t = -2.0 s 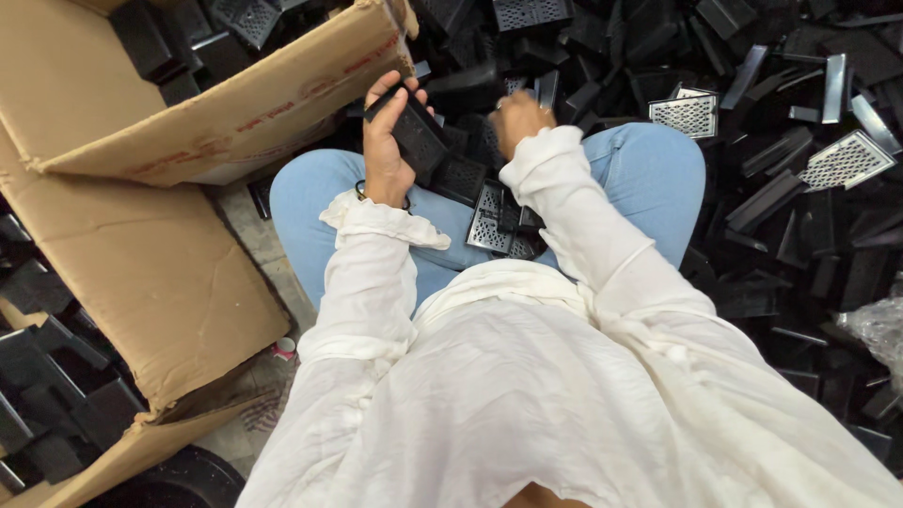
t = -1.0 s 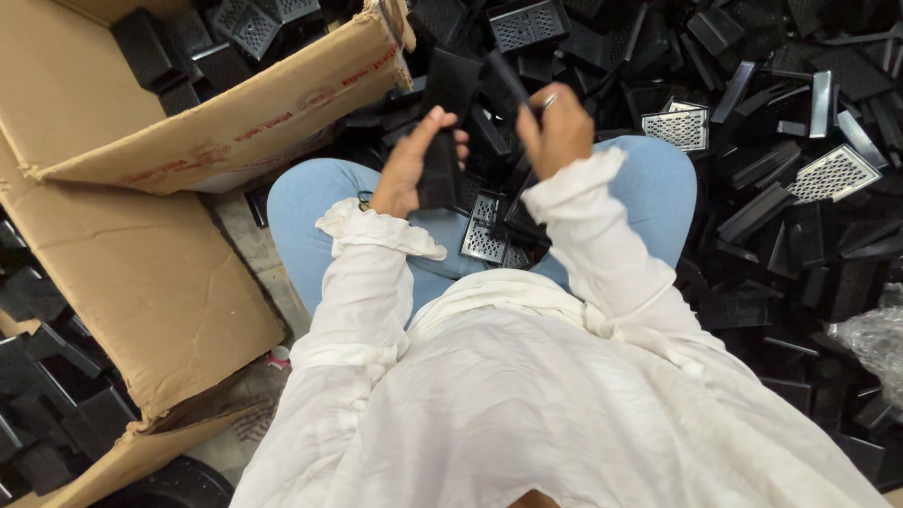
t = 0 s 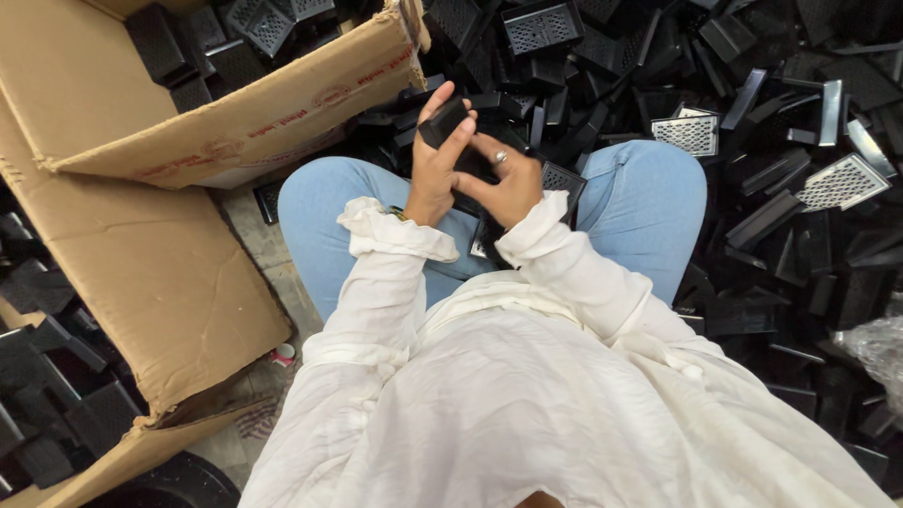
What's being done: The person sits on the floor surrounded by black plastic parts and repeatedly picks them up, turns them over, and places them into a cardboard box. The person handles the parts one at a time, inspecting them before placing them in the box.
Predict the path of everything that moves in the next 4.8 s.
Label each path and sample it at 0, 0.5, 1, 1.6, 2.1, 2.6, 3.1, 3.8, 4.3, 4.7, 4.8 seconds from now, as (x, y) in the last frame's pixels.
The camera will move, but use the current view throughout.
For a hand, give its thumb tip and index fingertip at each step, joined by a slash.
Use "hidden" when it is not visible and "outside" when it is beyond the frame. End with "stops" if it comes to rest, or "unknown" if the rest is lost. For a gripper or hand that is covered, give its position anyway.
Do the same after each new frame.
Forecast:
black plastic cover: (473, 158) (452, 134) hidden hidden hidden hidden hidden hidden hidden hidden hidden
black plastic case part: hidden hidden (487, 92) (426, 141) (434, 146) (438, 150) (449, 158) (446, 139) (450, 139) (461, 150) (462, 151)
black plastic cover: hidden hidden hidden hidden hidden hidden (542, 67) (468, 140) (465, 153) stops
left hand: (452, 122)/(449, 86) (439, 102)/(434, 95) (409, 95)/(431, 99) (413, 109)/(409, 83) (418, 110)/(420, 94) (431, 114)/(431, 98) (449, 113)/(449, 105) (388, 105)/(445, 88) (456, 120)/(451, 89) (428, 104)/(464, 96) (434, 108)/(464, 96)
right hand: (455, 178)/(466, 137) (496, 143)/(492, 124) (501, 129)/(511, 109) (543, 111)/(553, 103) (552, 99)/(566, 92) (617, 64)/(651, 37) (547, 106)/(540, 107) (460, 171)/(472, 122) (458, 173)/(465, 128) (481, 158)/(478, 132) (480, 160)/(476, 132)

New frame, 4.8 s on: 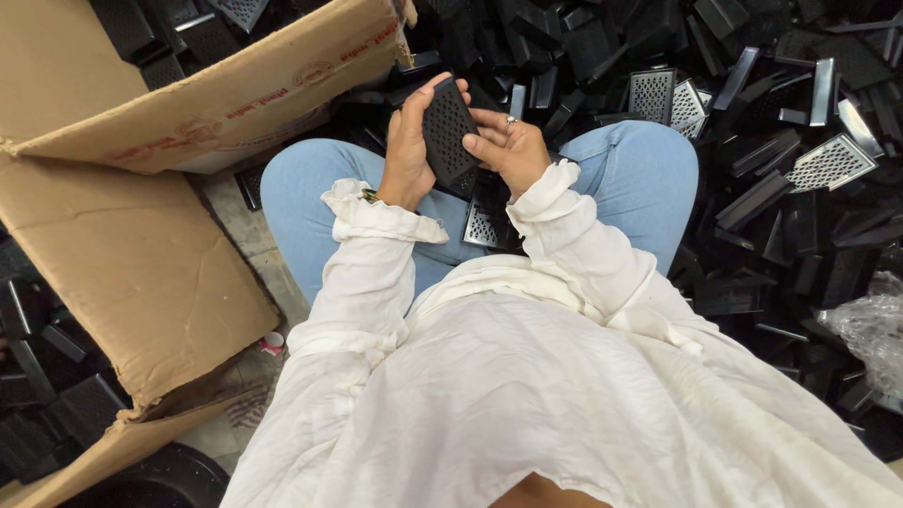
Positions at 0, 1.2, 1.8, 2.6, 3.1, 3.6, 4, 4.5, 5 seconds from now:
black plastic case part: (450, 131) (452, 64) hidden hidden hidden hidden hidden hidden hidden
black plastic cover: (453, 135) (455, 67) hidden hidden hidden hidden hidden hidden hidden
black plastic case part: hidden hidden hidden (424, 101) (425, 103) (421, 111) (422, 112) (423, 114) (428, 120)
black perforated plastic cover: hidden hidden hidden hidden hidden hidden hidden (570, 70) (592, 72)
left hand: (421, 86)/(451, 73) (468, 119)/(456, 105) unknown
right hand: (468, 140)/(465, 112) (496, 78)/(486, 66) (531, 38)/(536, 32) (486, 206)/(477, 133) (591, 131)/(617, 78) (579, 132)/(602, 91) (581, 134)/(603, 99) (590, 122)/(569, 85) (583, 92)/(593, 66)

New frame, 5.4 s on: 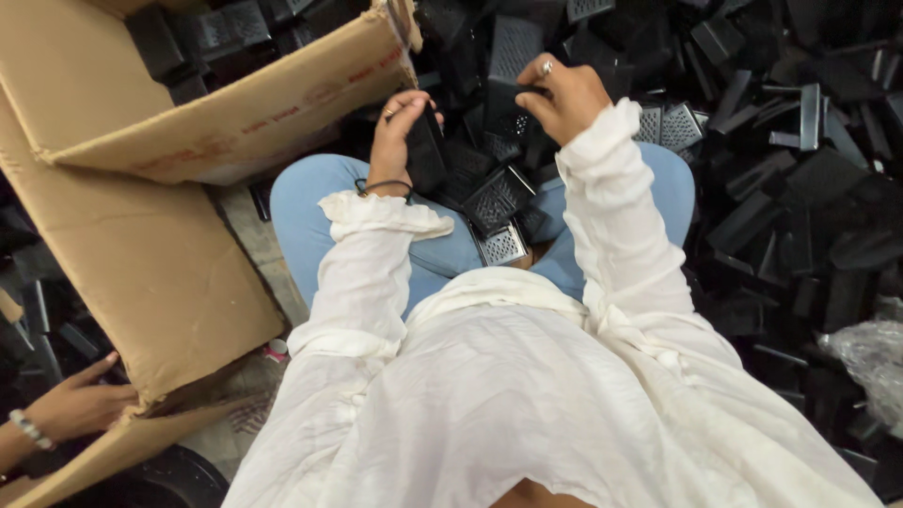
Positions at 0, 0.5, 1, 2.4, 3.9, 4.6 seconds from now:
black plastic case part: (425, 145) (441, 110) (439, 126) outside hidden hidden
black perforated plastic cover: (514, 68) (448, 98) (445, 130) outside hidden hidden
black perforated plastic cover: hidden hidden hidden hidden (517, 113) (498, 118)
left hand: (421, 102)/(426, 95) (436, 105)/(440, 106) (376, 93)/(433, 74) outside/(364, 9) (432, 85)/(453, 88) (462, 154)/(456, 120)
right hand: (518, 100)/(524, 76) (443, 136)/(462, 85) (441, 164)/(450, 120) (503, 60)/(543, 12) (514, 108)/(551, 74) (488, 140)/(508, 103)

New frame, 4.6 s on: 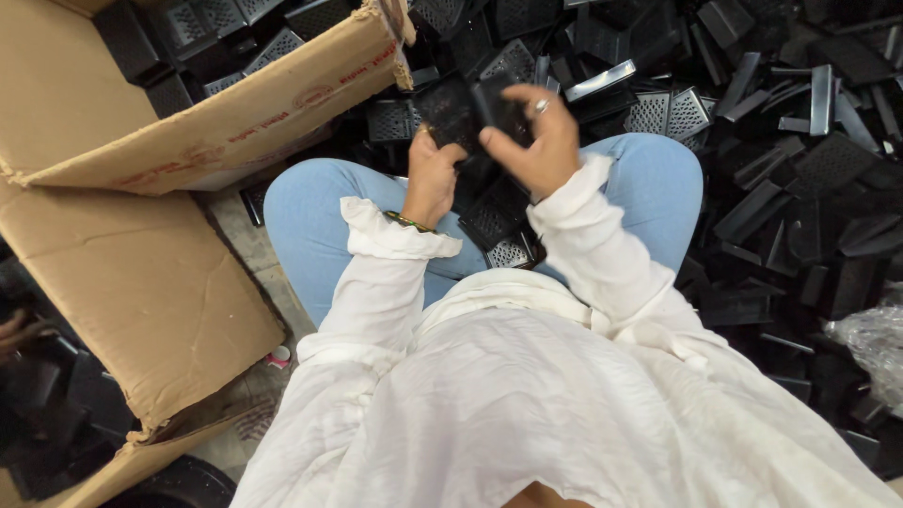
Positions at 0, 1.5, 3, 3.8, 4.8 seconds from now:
black perforated plastic cover: (501, 111) (463, 121) hidden hidden hidden
black perforated plastic case part: hidden hidden (463, 112) (427, 127) (447, 134)
black plastic cover: hidden hidden (558, 101) (466, 120) (456, 139)
left hand: (464, 149)/(456, 113) (464, 113)/(449, 93) (406, 115)/(429, 67) (346, 87)/(424, 76) (358, 90)/(435, 86)
right hand: (491, 135)/(512, 95) (502, 136)/(498, 116) (539, 131)/(568, 108) (464, 157)/(473, 114) (452, 175)/(461, 132)

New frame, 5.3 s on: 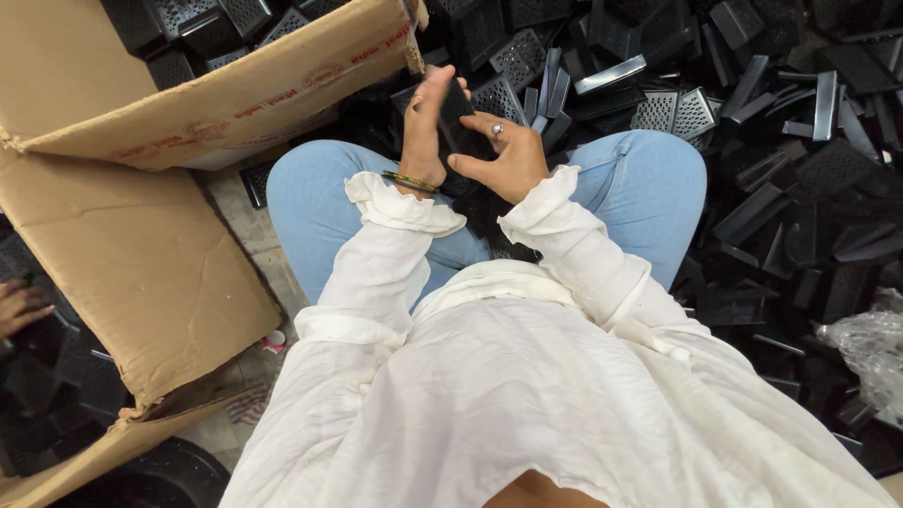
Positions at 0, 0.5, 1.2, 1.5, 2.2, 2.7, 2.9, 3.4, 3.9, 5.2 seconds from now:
black plastic cover: (463, 130) (446, 117) hidden hidden hidden hidden hidden hidden hidden hidden
black plastic case part: hidden hidden hidden hidden (431, 115) (443, 122) (444, 125) (448, 133) (467, 106) (460, 109)
black perforated plastic cover: hidden hidden hidden hidden hidden hidden hidden hidden (473, 92) (462, 109)
left hand: (422, 82)/(451, 70) (436, 87)/(441, 49) (451, 58)/(437, 41) unknown
right hand: (454, 164)/(463, 121) (485, 129)/(474, 110) (498, 145)/(496, 123) (498, 163)/(493, 161) (649, 72)/(656, 60) (607, 106)/(628, 87) (604, 116)/(622, 85) (594, 90)/(600, 71) (474, 125)/(495, 94) (503, 124)/(497, 109)

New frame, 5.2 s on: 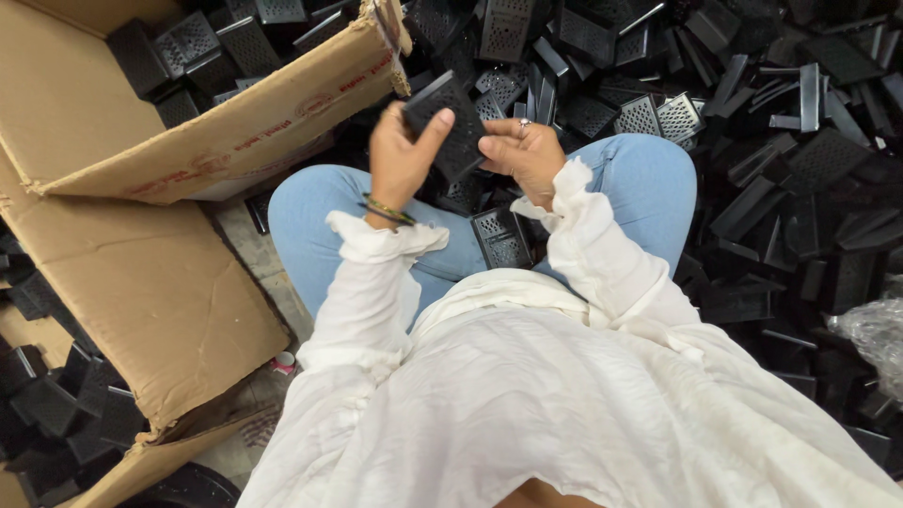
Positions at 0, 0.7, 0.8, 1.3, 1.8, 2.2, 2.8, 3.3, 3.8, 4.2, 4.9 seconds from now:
black plastic cover: hidden (500, 110) (516, 131) (524, 125) (463, 142) (460, 143) (458, 148) (477, 108) (467, 113) (463, 119) (306, 38)
black perforated plastic case part: hidden (427, 116) (427, 116) (436, 131) (430, 137) (447, 135) (446, 133) (477, 108) (467, 114) (464, 119) (307, 39)
left hand: (440, 105)/(424, 102) (422, 123)/(410, 102) (426, 125)/(411, 93) (424, 110)/(418, 97) (380, 104)/(429, 84) (395, 109)/(447, 93) (439, 111)/(451, 90) (474, 145)/(470, 124) (464, 147)/(468, 133) (467, 144)/(460, 124) (263, 20)/(252, 25)
right hand: (492, 139)/(485, 124) (502, 109)/(507, 90) (516, 122)/(520, 91) (518, 155)/(536, 112) (452, 171)/(462, 135) (450, 170)/(458, 133) (456, 165)/(463, 132) (505, 130)/(497, 116) (501, 140)/(491, 119) (492, 149)/(489, 129) (507, 63)/(529, 33)

